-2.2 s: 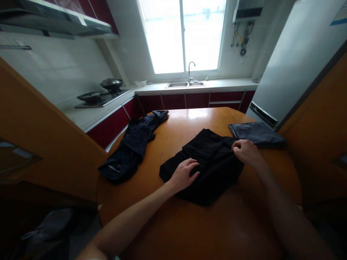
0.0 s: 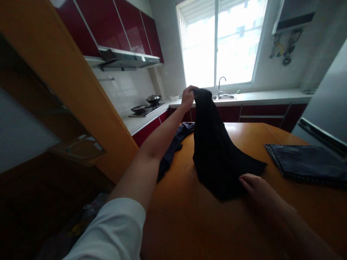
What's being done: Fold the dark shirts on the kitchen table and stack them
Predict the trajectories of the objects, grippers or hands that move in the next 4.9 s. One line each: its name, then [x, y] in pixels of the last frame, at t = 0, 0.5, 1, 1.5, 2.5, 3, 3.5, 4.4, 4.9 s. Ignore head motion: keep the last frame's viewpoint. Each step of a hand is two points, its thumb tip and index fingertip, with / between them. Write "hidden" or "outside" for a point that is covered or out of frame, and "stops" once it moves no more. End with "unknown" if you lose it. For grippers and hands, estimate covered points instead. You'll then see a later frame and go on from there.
black shirt: [217, 155] [181, 121] [172, 147] [170, 145] [167, 151] stops
gray-blue shirt: [309, 160] [309, 160] [309, 160] [309, 160] [317, 156] [316, 157] [299, 173] [250, 194] [238, 184]
left hand: [189, 88]/[199, 90] [148, 110]/[152, 109] [160, 165]/[162, 160] [164, 134]/[169, 133] [213, 171]/[217, 174] [213, 172]/[217, 176] [214, 168]/[217, 170] [244, 234]/[253, 209] [201, 150]/[204, 149]
right hand: [241, 180]/[239, 184] [236, 183]/[234, 188] [233, 186]/[232, 191] [234, 184]/[232, 188] [287, 165]/[292, 165] [288, 164]/[291, 165] [255, 168]/[253, 171] [251, 178]/[254, 180] [254, 166]/[256, 178]

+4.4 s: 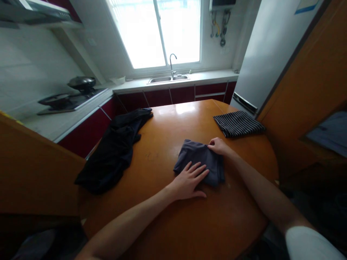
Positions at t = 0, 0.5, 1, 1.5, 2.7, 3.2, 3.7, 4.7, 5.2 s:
gray-blue shirt: [201, 160] [191, 156] [183, 155] [183, 156] [187, 147] [187, 147] [190, 147] [187, 149] [118, 64]
left hand: [205, 191]/[208, 170] [160, 136]/[163, 134] [152, 144]/[154, 137] [160, 151]/[155, 140] [176, 149]/[179, 143] [174, 151]/[176, 152] [176, 155]/[168, 145] [155, 149]/[156, 148] [57, 18]/[60, 17]
right hand: [206, 148]/[208, 149] [207, 138]/[210, 146] [194, 167]/[193, 159] [194, 173]/[196, 172] [196, 152]/[194, 148] [196, 151]/[196, 145] [182, 208]/[179, 208] [189, 159]/[190, 164] [191, 157]/[195, 163]

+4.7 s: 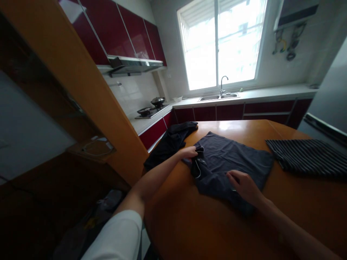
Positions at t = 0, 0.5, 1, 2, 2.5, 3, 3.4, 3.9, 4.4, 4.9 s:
gray-blue shirt: [228, 165] [185, 90] [173, 138] stops
black shirt with white stripes: [309, 157] [309, 157] [309, 157] [308, 152] [233, 166] [250, 156] [253, 157] [264, 190] [249, 156] [233, 173]
left hand: [196, 156]/[197, 155] [164, 70]/[165, 69] [156, 147]/[162, 143] [209, 166]/[212, 165] [200, 158]/[203, 155] [210, 167]/[215, 162] [217, 171]/[218, 156] [222, 170]/[225, 172] [199, 150]/[202, 145] [202, 173]/[211, 160]

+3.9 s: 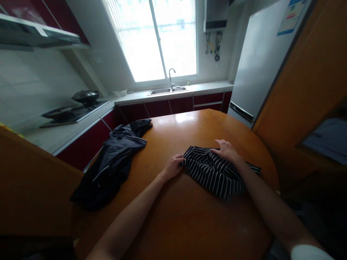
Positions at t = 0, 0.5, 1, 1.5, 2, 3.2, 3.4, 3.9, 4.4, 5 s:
black shirt with white stripes: [216, 171] [200, 146] [190, 168] [188, 169] [193, 163] [189, 154] [189, 156] [189, 156] [111, 78] [121, 149]
left hand: [183, 165]/[186, 166] [156, 153]/[158, 146] [164, 176]/[170, 160] [165, 171]/[164, 175] [158, 191]/[168, 181] [181, 170]/[182, 165] [190, 182]/[187, 163] [168, 146]/[169, 146] [40, 25]/[59, 26] [113, 183]/[114, 172]
right hand: [211, 150]/[215, 144] [227, 136]/[226, 133] [212, 147]/[209, 139] [217, 158]/[220, 160] [228, 152]/[231, 154] [205, 163]/[201, 161] [206, 181]/[203, 179] [200, 182]/[195, 181] [188, 196]/[186, 199] [186, 194]/[184, 196]

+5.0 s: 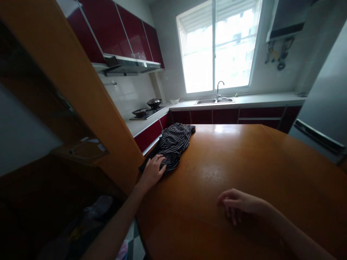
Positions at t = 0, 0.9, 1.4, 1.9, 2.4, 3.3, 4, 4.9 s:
left hand: [165, 166]/[167, 158] [182, 165]/[181, 154] [214, 172]/[214, 165] [213, 173]/[217, 173] [206, 171]/[211, 169] [209, 173]/[213, 172] [209, 173]/[213, 174] [186, 159]/[186, 154]
right hand: [222, 202]/[219, 205] [235, 171]/[233, 167] [239, 171]/[236, 167] [235, 176]/[229, 170] [233, 179]/[227, 174] [227, 181]/[221, 178] [229, 181]/[223, 180] [232, 181]/[228, 180]

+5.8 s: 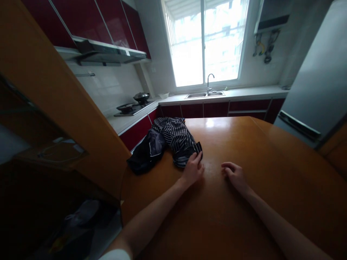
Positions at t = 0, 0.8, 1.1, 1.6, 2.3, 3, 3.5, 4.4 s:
black shirt with white stripes: [179, 140] [211, 166] [221, 165] [248, 162] [237, 160] [240, 158] [239, 159] [224, 154]
left hand: [202, 165]/[202, 153] [193, 155]/[190, 149] [210, 146]/[207, 140] [238, 141]/[240, 136] [209, 141]/[212, 141] [198, 131]/[197, 130] [214, 153]/[214, 140] [198, 165]/[202, 160]
right hand: [225, 170]/[221, 167] [222, 157]/[220, 152] [232, 153]/[229, 151] [268, 157]/[266, 154] [247, 142]/[249, 147] [206, 154]/[203, 154] [261, 146]/[262, 145] [259, 148]/[260, 142]

